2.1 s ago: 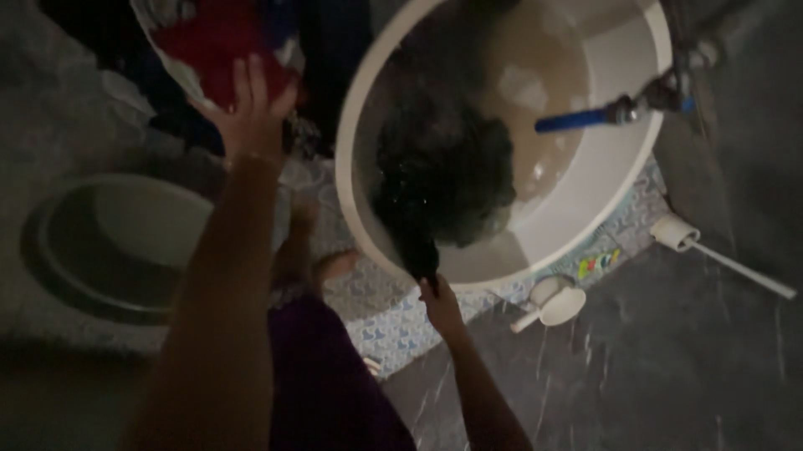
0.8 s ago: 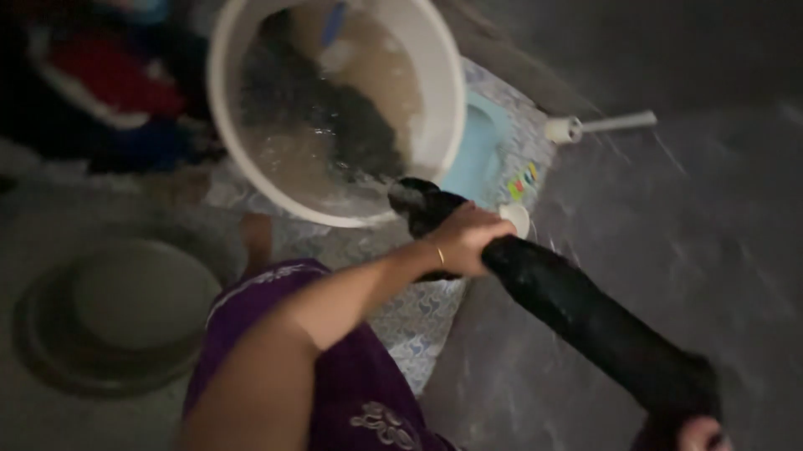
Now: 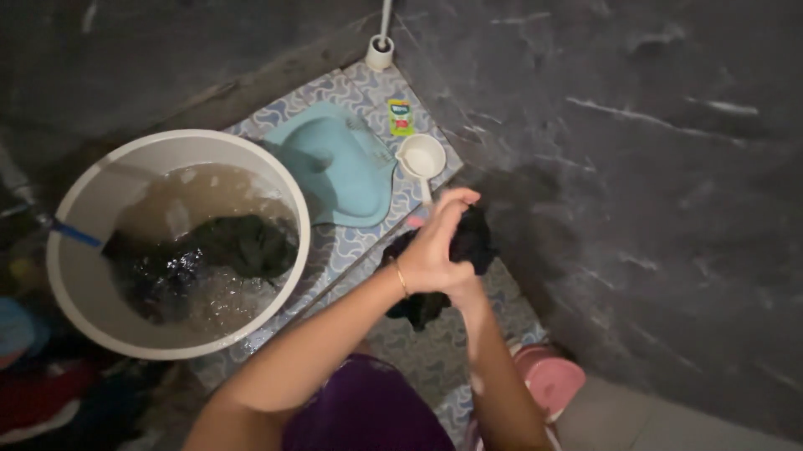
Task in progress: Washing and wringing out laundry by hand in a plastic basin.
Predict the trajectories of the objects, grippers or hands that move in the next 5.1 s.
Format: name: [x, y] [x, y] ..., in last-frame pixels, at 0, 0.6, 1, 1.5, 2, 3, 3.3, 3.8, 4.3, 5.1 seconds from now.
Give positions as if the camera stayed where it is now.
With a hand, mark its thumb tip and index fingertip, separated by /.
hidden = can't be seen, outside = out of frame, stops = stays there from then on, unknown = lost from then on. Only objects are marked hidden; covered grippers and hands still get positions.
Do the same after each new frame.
large black garment: [452, 257] [423, 282] [476, 241] [466, 224] [428, 250] [437, 291] [484, 248] [491, 225] [301, 287] [60, 403]
left hand: [466, 261]/[472, 211] [471, 257]/[464, 235] [471, 285]/[454, 200] [453, 279]/[441, 190] [452, 271]/[458, 237] [439, 262]/[446, 231] [465, 225]/[459, 203] [455, 242]/[442, 214] [237, 296]/[261, 296] [75, 391]/[46, 437]
right hand: [446, 279]/[448, 219] [410, 257]/[419, 234] [438, 249]/[451, 218] [424, 254]/[430, 231] [420, 254]/[425, 211] [464, 229]/[439, 216] [464, 206]/[452, 200] [443, 228]/[425, 222] [333, 265]/[334, 264] [253, 294]/[259, 289]

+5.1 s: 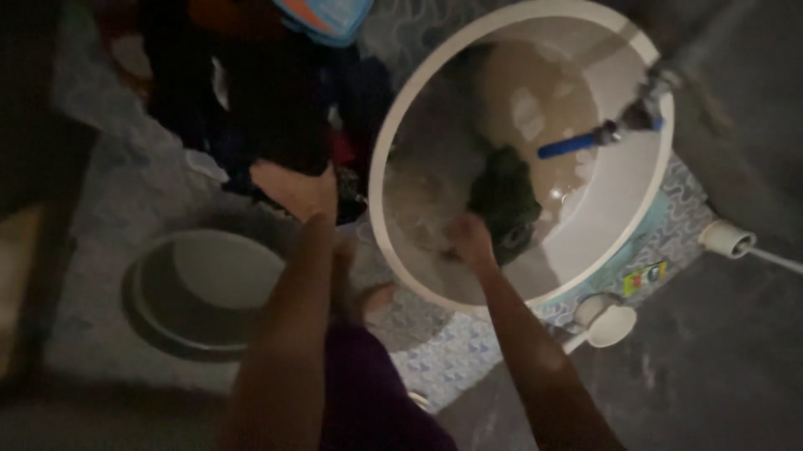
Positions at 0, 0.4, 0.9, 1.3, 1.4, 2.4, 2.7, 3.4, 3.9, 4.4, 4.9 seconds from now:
large black garment: [276, 106] [298, 137] [306, 122] [313, 111] stops
small black-and-white patterned garment: hidden hidden [444, 233] [517, 321] [542, 340] outside outside [612, 446] [443, 319] [300, 139] [258, 131]
small maroon garment: hidden hidden hidden [476, 230] [476, 230] [476, 230] [476, 230] [476, 230] [476, 230] [476, 230] [441, 233]
left hand: [318, 143]/[264, 144] [322, 159]/[268, 156] [336, 141]/[280, 132] [420, 195]/[373, 164] [464, 240]/[442, 206] outside outside [598, 431]/[586, 422] [418, 286]/[435, 300] [326, 173]/[282, 134] [329, 185]/[294, 138]
right hand: [447, 224]/[450, 223] [409, 170]/[420, 140] [435, 267]/[440, 257] [528, 352]/[529, 335] [551, 369]/[552, 350] outside outside outside/[580, 439] [550, 405]/[536, 398] [490, 314]/[486, 313] [440, 255]/[448, 217]

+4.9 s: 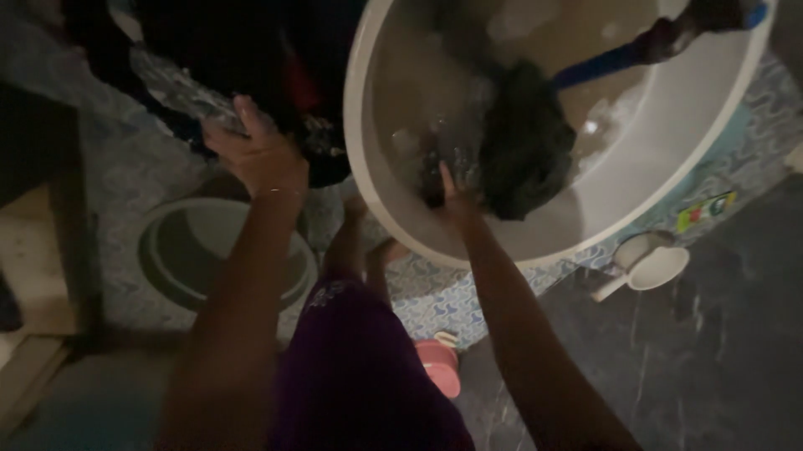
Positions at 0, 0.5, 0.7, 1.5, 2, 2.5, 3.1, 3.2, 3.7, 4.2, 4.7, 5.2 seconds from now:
small black-and-white patterned garment: [188, 94] [234, 57] [234, 57] [234, 57] [234, 57] [234, 57] [234, 57] [234, 57] [234, 57] hidden hidden hidden
small maroon garment: [434, 185] [453, 205] [487, 247] outside outside [619, 428] [590, 396] [585, 385] [488, 287] [248, 160] [224, 79] [238, 93]
dark green garment: [524, 138] [524, 138] [524, 138] [524, 138] [524, 138] [524, 138] [524, 138] [524, 138] [524, 138] [524, 138] [508, 131] [506, 127]
left hand: [293, 149]/[233, 98] [322, 130]/[241, 79] [416, 206]/[391, 152] outside outside outside [600, 414]/[603, 387] [597, 405]/[600, 357] [415, 222]/[421, 208] [149, 213]/[142, 203] [265, 129]/[174, 73] [273, 112]/[226, 76]
right hand: [436, 210]/[441, 166] [458, 255]/[469, 236] [501, 290]/[510, 273] [658, 438]/[653, 402] outside/[643, 421] [600, 417]/[598, 402] [600, 387]/[580, 364] [598, 384]/[580, 358] [536, 333]/[542, 330] [380, 253]/[356, 227] [434, 101]/[440, 65] [388, 125]/[408, 93]

